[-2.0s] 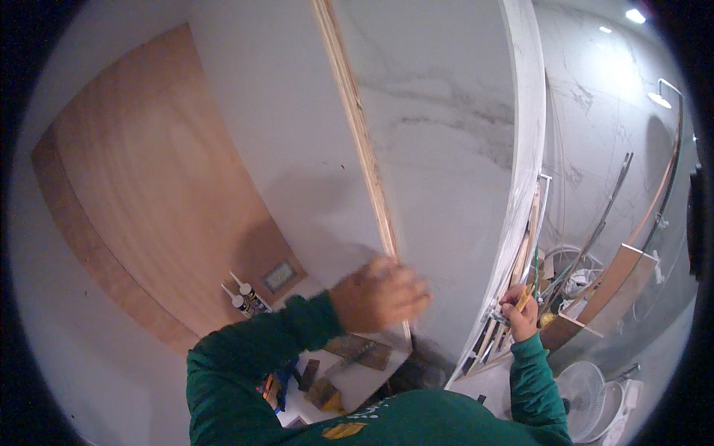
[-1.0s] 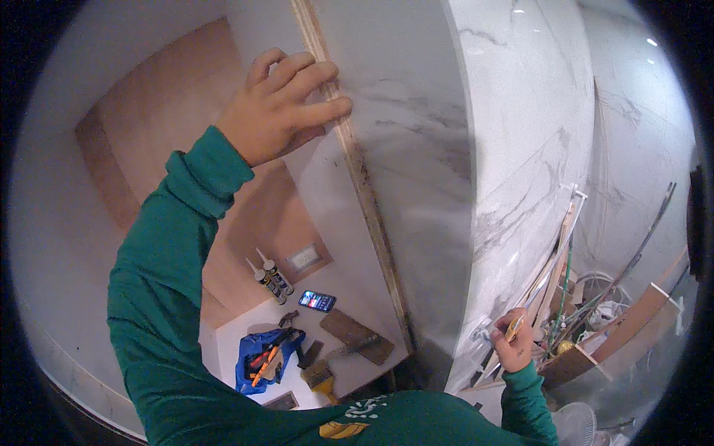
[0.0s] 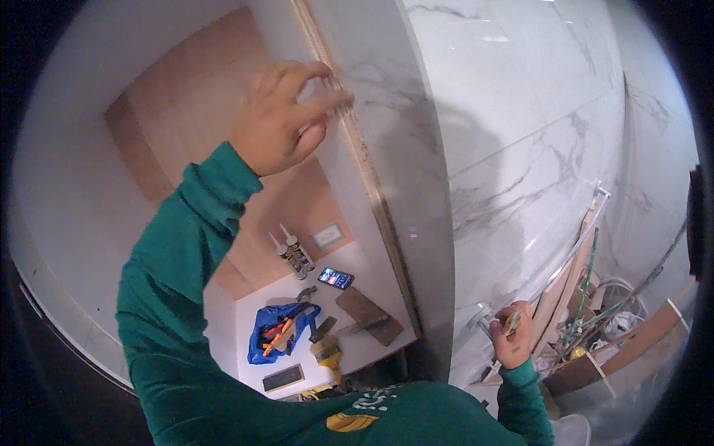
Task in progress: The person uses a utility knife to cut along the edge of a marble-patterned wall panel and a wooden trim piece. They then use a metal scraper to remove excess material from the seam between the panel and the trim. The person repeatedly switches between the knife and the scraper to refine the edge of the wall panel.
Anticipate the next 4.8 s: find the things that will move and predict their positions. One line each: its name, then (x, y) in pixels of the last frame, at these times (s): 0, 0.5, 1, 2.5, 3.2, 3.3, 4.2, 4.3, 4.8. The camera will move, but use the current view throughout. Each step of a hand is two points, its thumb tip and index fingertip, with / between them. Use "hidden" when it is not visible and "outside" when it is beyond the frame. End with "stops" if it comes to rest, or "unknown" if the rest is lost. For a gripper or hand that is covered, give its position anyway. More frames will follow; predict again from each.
yellow utility knife: (512, 322) (514, 321) (526, 318) (569, 352) (383, 191) (374, 179) (313, 87) stops
left hand: (313, 122)/(343, 88) (344, 102)/(296, 47) (352, 115)/(299, 74) (382, 123)/(343, 82) (376, 243)/(340, 180) (376, 243)/(343, 175) (321, 104)/(304, 65) (324, 104)/(311, 69) (329, 102)/(306, 63)
right hand: (496, 327)/(500, 318) (497, 326)/(501, 319) (504, 324)/(508, 312) (571, 343)/(574, 306) (360, 210)/(380, 183) (347, 202)/(371, 182) unknown

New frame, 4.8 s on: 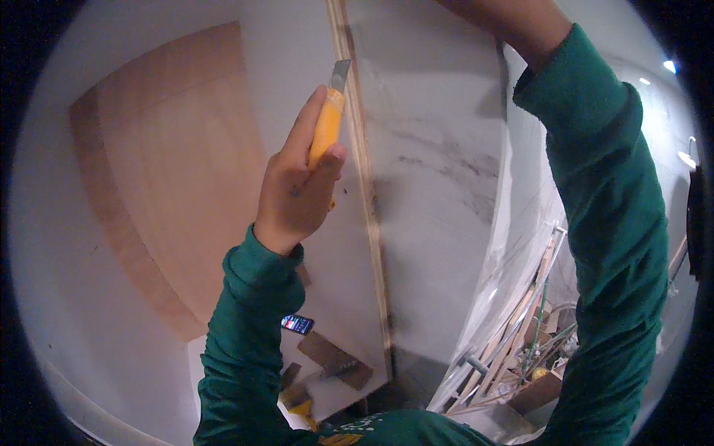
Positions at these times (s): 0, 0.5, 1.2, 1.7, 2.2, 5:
yellow utility knife: (327, 127) (323, 130) (321, 120) (321, 121) (321, 124) (337, 182)
left hand: (344, 145)/(318, 92) (334, 151)/(315, 98) (337, 134)/(315, 86) (336, 134)/(320, 83) (331, 136)/(319, 89) (344, 193)/(333, 140)

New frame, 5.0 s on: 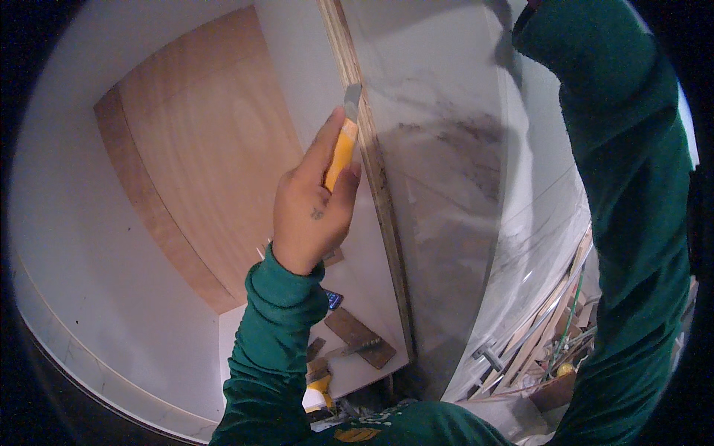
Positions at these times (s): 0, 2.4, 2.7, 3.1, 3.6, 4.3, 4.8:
yellow utility knife: (343, 153) (365, 229) (355, 275) (364, 289) (368, 298) (351, 139) (345, 131)
left hand: (351, 165)/(336, 110) (375, 243)/(367, 221) (356, 285)/(359, 271) (365, 296)/(371, 284) (366, 305)/(374, 291) (359, 162)/(332, 98) (355, 150)/(329, 87)

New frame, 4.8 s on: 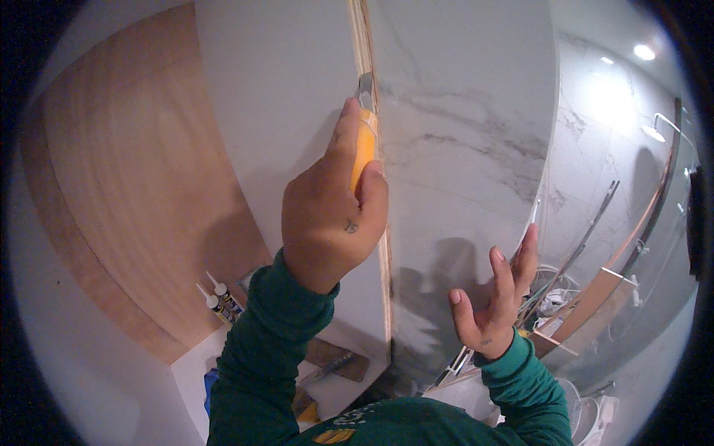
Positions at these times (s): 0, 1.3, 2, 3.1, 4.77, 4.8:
yellow utility knife: (365, 147) (373, 172) (379, 155) (381, 139) (373, 174) (373, 174)
left hand: (371, 167)/(350, 99) (374, 202)/(354, 132) (382, 183)/(355, 114) (385, 168)/(359, 103) (375, 196)/(354, 131) (375, 196)/(354, 131)

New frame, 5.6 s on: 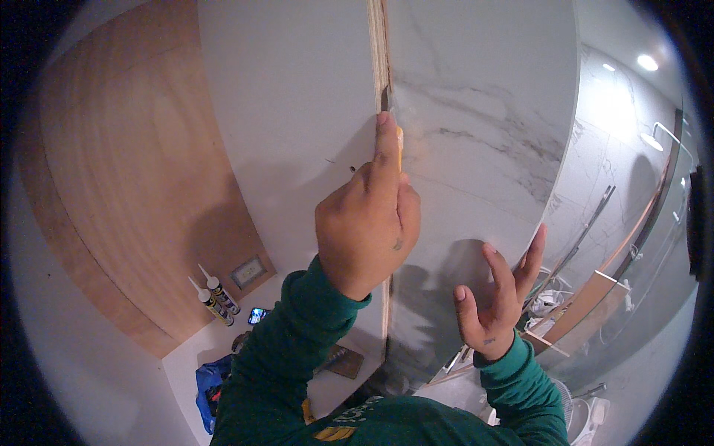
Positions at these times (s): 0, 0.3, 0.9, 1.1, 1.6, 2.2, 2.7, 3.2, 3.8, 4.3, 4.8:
yellow utility knife: (399, 154) (407, 142) (398, 176) (403, 209) (454, 198) (448, 105) (445, 77) (449, 64) (465, 13) (459, 7) (459, 19)
left hand: (399, 182)/(381, 114) (404, 183)/(386, 106) (400, 205)/(370, 137) (410, 230)/(393, 205) (456, 218)/(444, 204) (391, 124)/(363, 73) (398, 125)/(383, 80) (403, 124)/(389, 77) (410, 123)/(391, 75) stops
right hand: (463, 288)/(486, 247) (465, 286)/(487, 245) (473, 283)/(505, 243) (476, 306)/(513, 268) (437, 267)/(475, 188) (457, 175)/(467, 99) (460, 136)/(461, 65) (466, 120)/(465, 53) (488, 71)/(482, 16) (486, 54)/(477, 9) (482, 61)/(476, 12)

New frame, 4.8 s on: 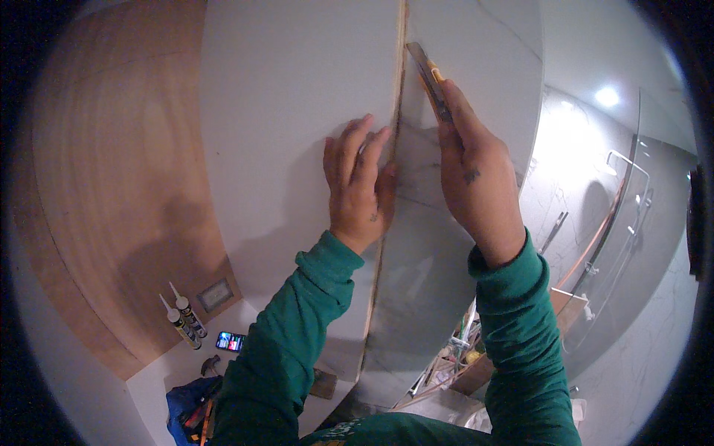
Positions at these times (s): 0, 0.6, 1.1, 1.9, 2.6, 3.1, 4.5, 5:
yellow utility knife: (435, 91) (433, 113) (439, 128) (431, 113) (432, 109) (435, 101) (448, 104) (444, 106)
right hand: (447, 123)/(448, 86) (444, 153)/(445, 109) (451, 174)/(460, 123) (446, 152)/(444, 108) (449, 152)/(445, 109) (452, 145)/(450, 96) (472, 145)/(469, 101) (469, 141)/(460, 103)

